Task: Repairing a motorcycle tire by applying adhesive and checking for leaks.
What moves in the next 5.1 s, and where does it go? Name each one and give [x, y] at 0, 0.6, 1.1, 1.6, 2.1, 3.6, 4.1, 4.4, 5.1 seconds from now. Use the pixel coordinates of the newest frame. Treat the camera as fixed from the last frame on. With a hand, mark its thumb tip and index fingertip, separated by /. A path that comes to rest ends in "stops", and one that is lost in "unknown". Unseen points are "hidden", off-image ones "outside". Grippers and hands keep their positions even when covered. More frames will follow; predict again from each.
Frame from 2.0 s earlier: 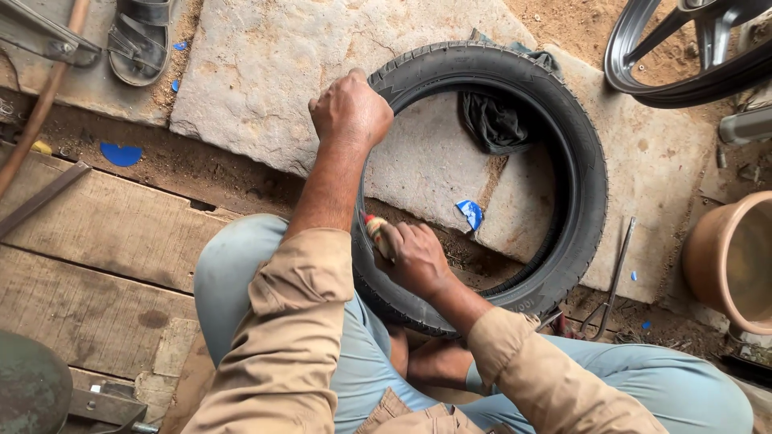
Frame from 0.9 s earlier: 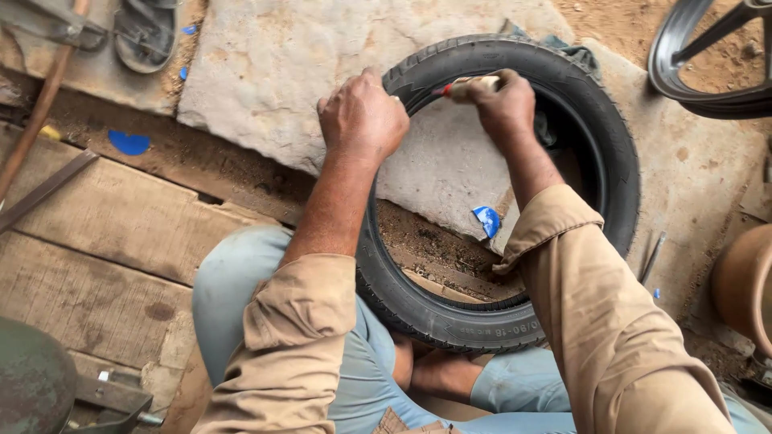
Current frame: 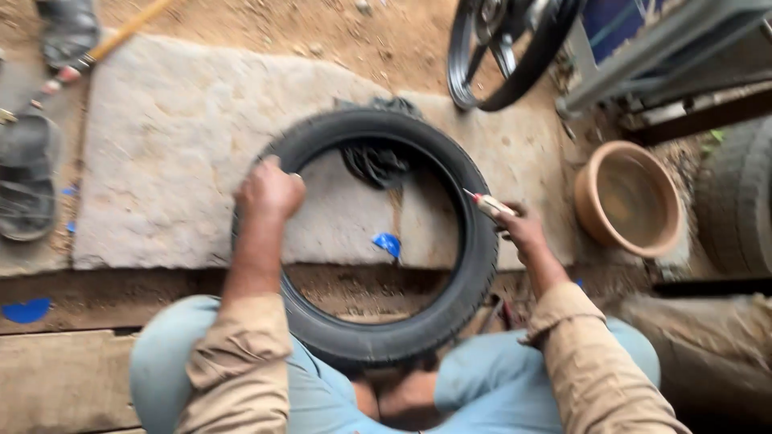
black motorcycle tire: [365, 236] [365, 226] [371, 222] [378, 242] [378, 242] [378, 242] [376, 238] [369, 236] [361, 226]
small adhesive bottle with red nozzle: [493, 207] [492, 254] [406, 304] [383, 237] [129, 226] hidden hidden hidden hidden
left hand: [292, 178]/[277, 163] [292, 178]/[277, 158] [292, 184]/[279, 169] [390, 249]/[365, 237] [177, 240]/[147, 214] [233, 175]/[216, 152] [267, 225]/[246, 195] [270, 216]/[254, 193] [271, 200]/[264, 188]
right hand: [496, 216]/[500, 207] [487, 259]/[500, 246] [410, 314]/[419, 305] [396, 260]/[389, 241] [397, 311]/[382, 283] [300, 194]/[303, 157] [398, 153]/[401, 129] [454, 200]/[458, 176] [384, 340]/[387, 342]

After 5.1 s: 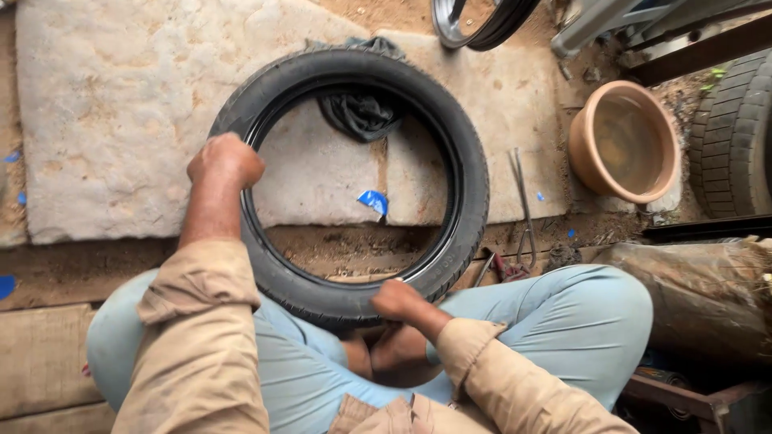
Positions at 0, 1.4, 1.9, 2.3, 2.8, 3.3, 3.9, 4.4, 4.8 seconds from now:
black motorcycle tire: [350, 187] [363, 169] [369, 173] [377, 172] [370, 172] [374, 169] [369, 170] [356, 178] [353, 176]
left hand: [246, 165]/[237, 151] [230, 157]/[217, 138] [225, 152]/[216, 133] [225, 148]/[212, 127] [223, 144]/[212, 122] [228, 145]/[213, 126] [222, 144]/[214, 122] [221, 146]/[213, 128] [218, 150]/[209, 122]
right hand: [382, 304]/[385, 306] [370, 248]/[322, 250] [349, 260]/[309, 273] [325, 228]/[278, 206] [379, 270]/[338, 275] [273, 151]/[268, 118] [356, 304]/[340, 263] [471, 208]/[451, 191] [424, 271]/[411, 247]

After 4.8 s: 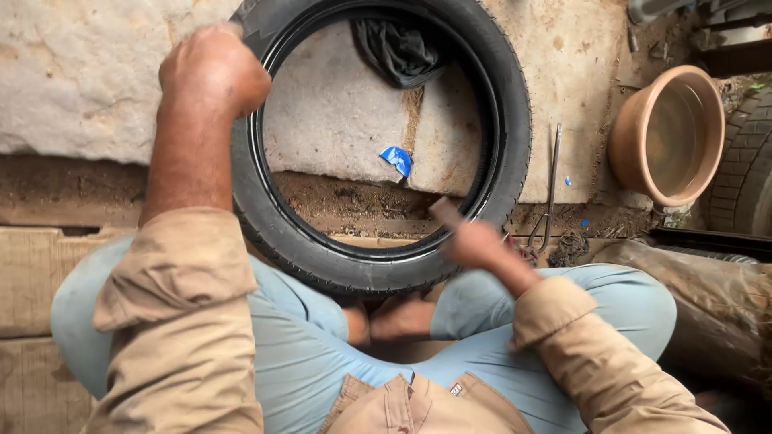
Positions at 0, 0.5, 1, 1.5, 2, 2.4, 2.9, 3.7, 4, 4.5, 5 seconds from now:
black motorcycle tire: [379, 133] [376, 137] [376, 138] [382, 130] [398, 126] [417, 114] [406, 131] [387, 143] [379, 144] [383, 131] [378, 129]
left hand: [245, 82]/[236, 43] [248, 82]/[236, 43] [255, 80]/[238, 49] [252, 75]/[234, 53] [254, 78]/[242, 51] [255, 107]/[236, 98] [255, 122]/[242, 124] [247, 129]/[243, 123] [244, 124]/[237, 118] [238, 115]/[225, 113] [236, 115]/[227, 110]
right hand: [441, 256]/[431, 228] [412, 279]/[430, 262] [462, 263]/[453, 223] [454, 253]/[414, 231] [391, 240]/[348, 246] [325, 152]/[281, 125] [387, 66]/[374, 7] [464, 196]/[514, 192] [438, 253]/[448, 214] [534, 140]/[503, 122] [454, 268]/[433, 235]

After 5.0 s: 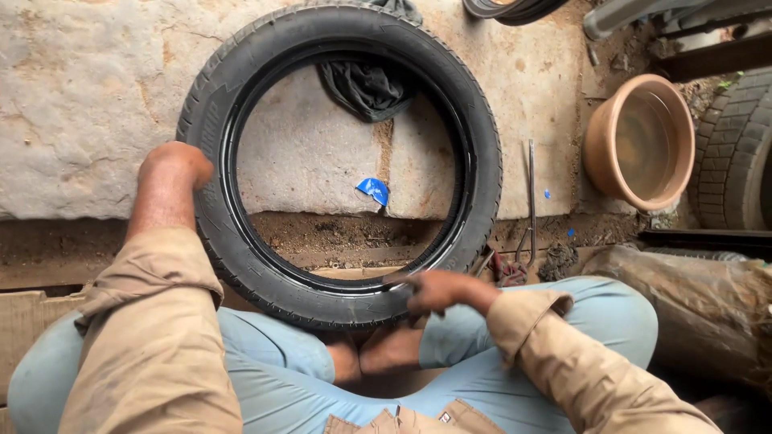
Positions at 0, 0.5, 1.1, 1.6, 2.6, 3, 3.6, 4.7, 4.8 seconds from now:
black motorcycle tire: [340, 166] [338, 164] [337, 165] [339, 164] [360, 203] [349, 196] [357, 194] [367, 195] [360, 194]
left hand: [195, 166]/[188, 162] [191, 164]/[186, 160] [192, 166]/[183, 158] [189, 165]/[182, 160] [222, 140]/[174, 153] [220, 153]/[164, 159] [223, 150]/[162, 158] [217, 141]/[176, 159] [218, 138]/[177, 159]
right hand: [423, 298]/[402, 265] [417, 306]/[408, 259] [340, 326]/[338, 277] [475, 239]/[449, 223] [434, 188]/[491, 174] [432, 174]/[484, 156] [384, 120]/[422, 70] [279, 273]/[275, 263] [353, 322]/[323, 274]

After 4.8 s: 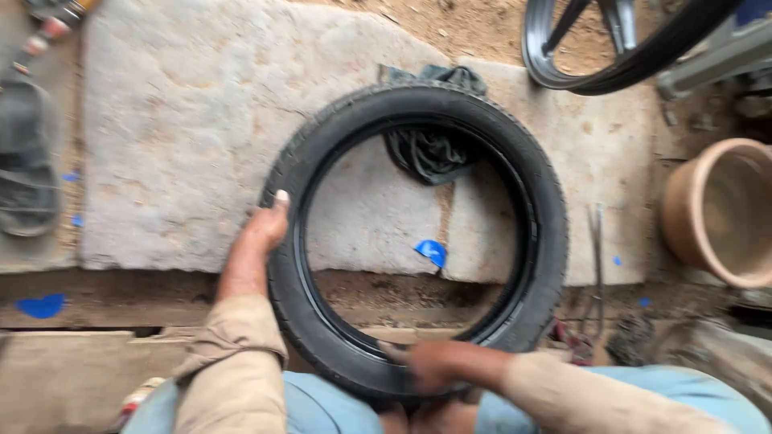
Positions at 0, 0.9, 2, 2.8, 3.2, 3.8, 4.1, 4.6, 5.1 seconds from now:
black motorcycle tire: [414, 241] [403, 222] [409, 230] [404, 233] [405, 236] [386, 221] stops
dirty red rag: [573, 345] [573, 345] [573, 345] [573, 345] [573, 345] [554, 342] [560, 347] [599, 388] outside
left hand: [285, 194]/[249, 211] [280, 193]/[237, 207] [278, 195]/[249, 207] [275, 194]/[242, 203] [285, 192]/[262, 207] [391, 178]/[339, 148] [488, 291]/[456, 256] [564, 366]/[533, 330] [577, 354]/[586, 379]
right hand: [407, 383]/[378, 327] [491, 360]/[476, 328] [303, 257]/[304, 264] [496, 139]/[462, 135] [523, 366]/[495, 324] [566, 330]/[574, 332] [550, 346]/[554, 343] [591, 361]/[592, 354] [586, 407]/[590, 379]

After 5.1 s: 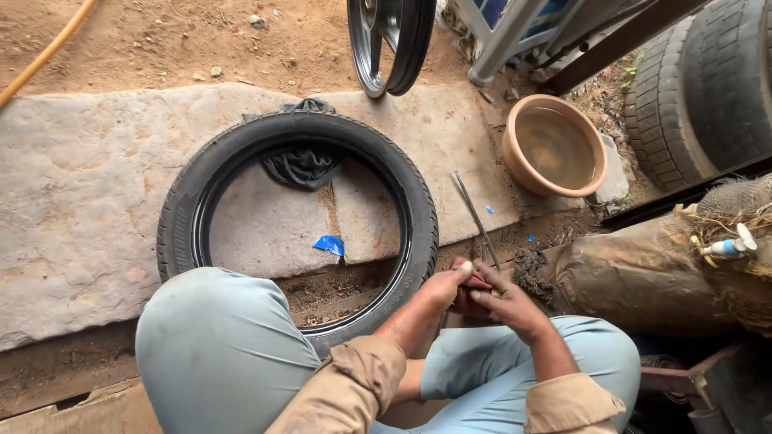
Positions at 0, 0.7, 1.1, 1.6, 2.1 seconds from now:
black motorcycle tire: [298, 236] [302, 238] [328, 226] [266, 191] [114, 205]
left hand: [463, 262]/[482, 281] [407, 276]/[377, 266] [406, 284]/[375, 280] [409, 225]/[384, 198] [361, 231]/[333, 216]
right hand: [475, 292]/[472, 272] [481, 270]/[502, 240] [457, 232]/[434, 241] [405, 200]/[371, 208] [336, 193]/[334, 196]

